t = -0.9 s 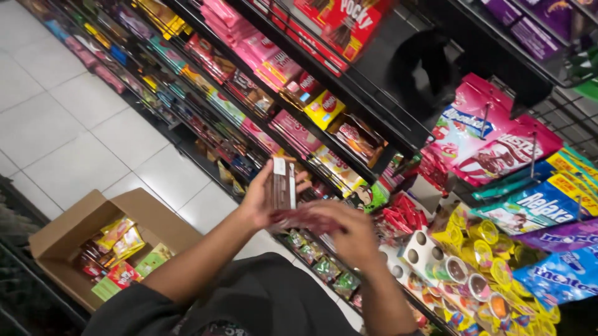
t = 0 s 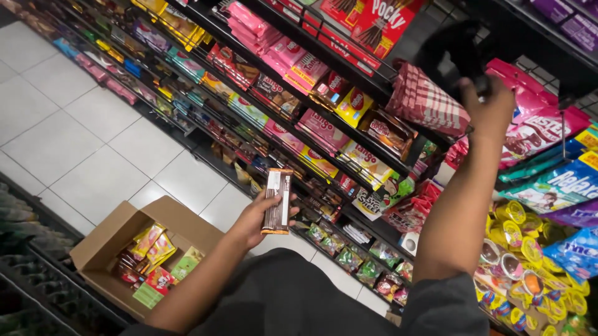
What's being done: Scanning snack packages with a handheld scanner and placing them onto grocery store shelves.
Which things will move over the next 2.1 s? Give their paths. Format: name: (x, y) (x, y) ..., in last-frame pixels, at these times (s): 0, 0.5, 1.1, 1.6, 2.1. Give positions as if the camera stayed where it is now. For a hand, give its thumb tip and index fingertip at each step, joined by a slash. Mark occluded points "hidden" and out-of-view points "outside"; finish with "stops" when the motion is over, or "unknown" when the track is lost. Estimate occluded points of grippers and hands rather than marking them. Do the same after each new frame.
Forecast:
brown snack packages: (277, 201) (280, 182) (327, 188) (329, 201) (313, 185)
black handheld barcode scanner: (464, 58) (496, 194) (376, 242) (379, 238) (463, 210)
left hand: (277, 196)/(283, 185) (275, 199)/(284, 170) (320, 212)/(331, 184) (321, 223)/(330, 195) (303, 183)/(321, 182)
right hand: (466, 82)/(478, 83) (470, 215)/(498, 191) (381, 262)/(382, 236) (375, 254)/(382, 232) (460, 216)/(461, 202)

